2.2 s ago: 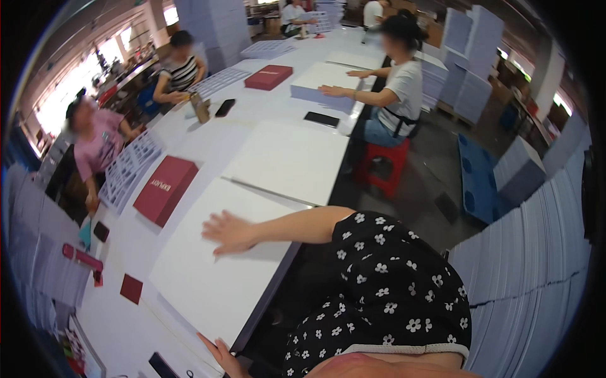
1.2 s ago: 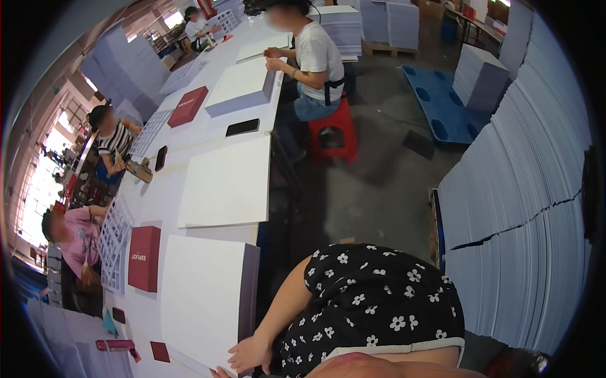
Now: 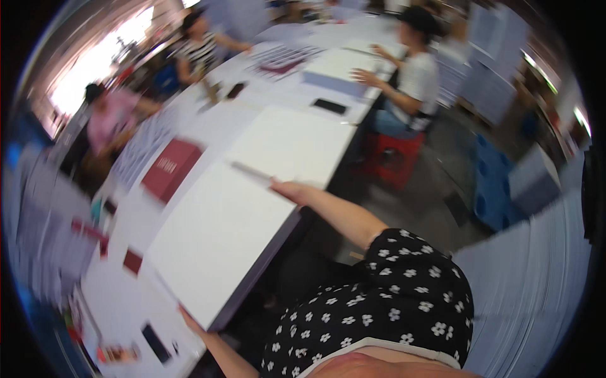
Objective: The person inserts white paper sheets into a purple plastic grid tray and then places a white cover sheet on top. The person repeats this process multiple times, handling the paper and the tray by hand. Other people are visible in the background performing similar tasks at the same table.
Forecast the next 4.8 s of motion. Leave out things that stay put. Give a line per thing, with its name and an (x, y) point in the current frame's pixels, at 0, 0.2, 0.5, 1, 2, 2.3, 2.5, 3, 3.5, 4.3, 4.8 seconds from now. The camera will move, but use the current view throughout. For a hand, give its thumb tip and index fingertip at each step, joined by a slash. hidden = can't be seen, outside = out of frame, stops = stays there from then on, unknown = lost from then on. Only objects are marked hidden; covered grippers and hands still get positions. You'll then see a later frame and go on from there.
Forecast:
left hand: (180, 307)/(186, 292) (178, 308)/(184, 294) (177, 309)/(182, 295) (185, 309)/(173, 305) stops
right hand: (269, 180)/(261, 196) (269, 182)/(262, 198) (269, 183)/(262, 195) (272, 191)/(267, 186) stops

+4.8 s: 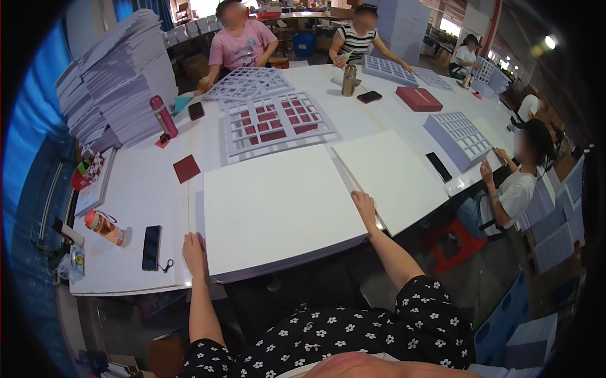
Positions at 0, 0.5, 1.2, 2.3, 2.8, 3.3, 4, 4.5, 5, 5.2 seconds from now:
purple grid tray: (276, 121) (276, 121) (276, 121) (276, 121) (276, 121) (276, 121) (276, 121) (274, 120) (253, 154) (276, 196)
right hand: (351, 204)/(351, 195) (352, 204)/(351, 194) (351, 205)/(351, 194) (371, 193)/(372, 180) (561, 140)/(575, 144) (372, 134)/(374, 129) (295, 150)/(283, 121) (293, 142)/(284, 118) (317, 201)/(294, 163) (331, 251)/(310, 210)

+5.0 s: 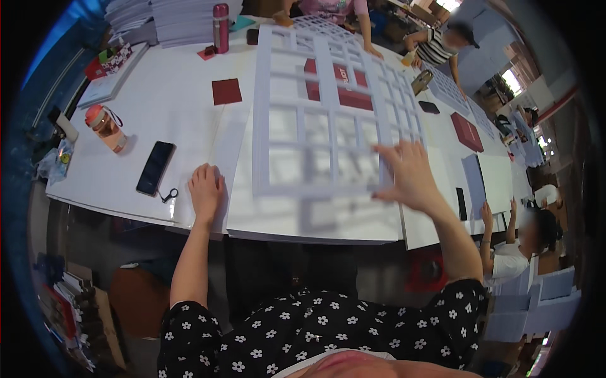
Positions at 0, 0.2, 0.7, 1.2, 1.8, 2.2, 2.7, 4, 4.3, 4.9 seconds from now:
purple grid tray: (327, 112) (334, 168) (325, 172) (331, 187) (333, 180) (330, 177) (332, 174) (326, 175) stops
left hand: (220, 179)/(213, 168) (224, 175)/(218, 165) (223, 176)/(217, 167) (199, 187)/(195, 172) (230, 220)/(220, 200) (225, 222)/(214, 207) (220, 219)/(210, 202) (215, 193)/(210, 191) (212, 192)/(208, 189) (210, 191)/(206, 189)
right hand: (378, 194)/(378, 147) (370, 249)/(370, 202) (334, 239)/(339, 195) (379, 239)/(409, 214) (386, 239)/(394, 227) (382, 240)/(391, 231) (391, 237)/(398, 227) (426, 258)/(432, 262) (426, 248)/(417, 250) (398, 206)/(408, 196)

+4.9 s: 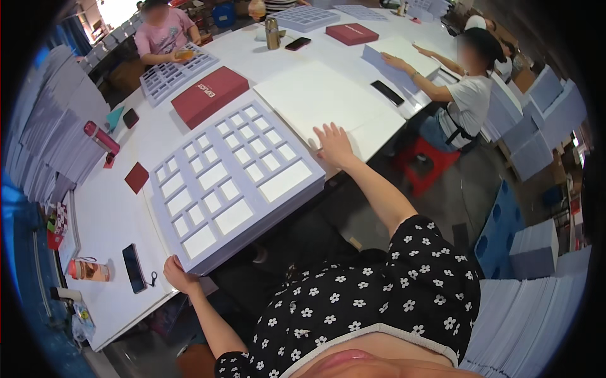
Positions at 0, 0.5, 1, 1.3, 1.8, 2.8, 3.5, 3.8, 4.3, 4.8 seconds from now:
white cover sheet: (331, 109) (340, 123) (346, 122) (331, 88) (198, 165) (222, 170) (220, 169) (216, 173) (219, 180) (221, 180)
left hand: (176, 257)/(174, 258) (178, 261)/(175, 260) (175, 258)/(172, 257) (143, 268)/(143, 261) (115, 275)/(132, 250) (160, 241)/(151, 227) (163, 239)/(152, 226) (164, 238)/(155, 226) (168, 240)/(158, 228) (173, 239)/(163, 226)
right hand: (318, 145)/(318, 130) (379, 181)/(373, 166) (373, 171)/(372, 166) (361, 142)/(361, 138) (298, 143)/(288, 139) (309, 166)/(299, 150) (310, 170)/(308, 148) (306, 205)/(302, 177) (308, 209)/(295, 186) (272, 238)/(255, 217)

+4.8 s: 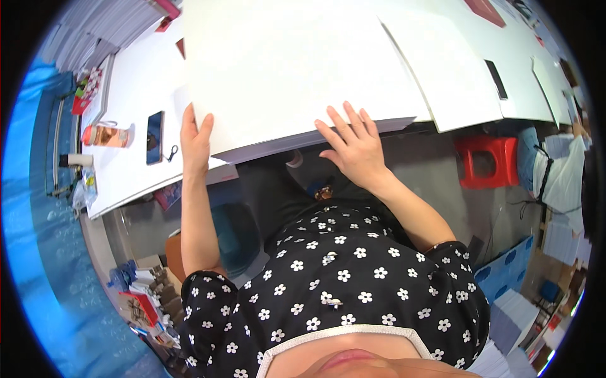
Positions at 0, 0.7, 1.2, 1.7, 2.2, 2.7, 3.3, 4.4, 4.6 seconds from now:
white cover sheet: (294, 66) (290, 80) (302, 74) (307, 72) (308, 77) (301, 72) stops
left hand: (209, 115)/(203, 99) (211, 116)/(209, 101) (211, 124)/(203, 108) (205, 122)/(201, 105) (204, 124)/(197, 105) (207, 127)/(201, 108) (220, 123)/(213, 104) (200, 124)/(216, 113) (202, 130)/(214, 119)
right hand: (326, 154)/(320, 123) (331, 149)/(322, 123) (328, 155)/(322, 126) (380, 113)/(398, 94) (359, 45)/(363, 47) (343, 19)/(354, 9) (212, 56)/(218, 33) (330, 132)/(319, 94) (330, 9)/outside

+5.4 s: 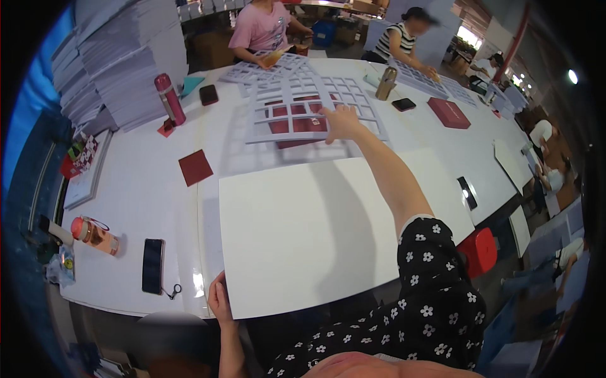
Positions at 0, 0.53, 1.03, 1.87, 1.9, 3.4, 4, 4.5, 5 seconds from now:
purple grid tray: (308, 112) (318, 232) (306, 230) (321, 236) (322, 236) (317, 233) stops
white cover sheet: (440, 194) (440, 194) (440, 194) (440, 194) (440, 194) (432, 204) (432, 209) (437, 204) (384, 156)
left hand: (216, 283)/(224, 273) (221, 275)/(224, 266) (211, 280)/(218, 266) (232, 305)/(215, 288) (232, 305)/(215, 288) outside outside outside (215, 375)/(242, 359)
right hand: (331, 145)/(322, 113) (379, 287)/(367, 244) (344, 285)/(336, 245) (393, 268)/(402, 247) (392, 268)/(400, 248) (415, 250)/(419, 250) (437, 261)/(447, 258) (443, 257)/(444, 254) (444, 246)/(442, 236)

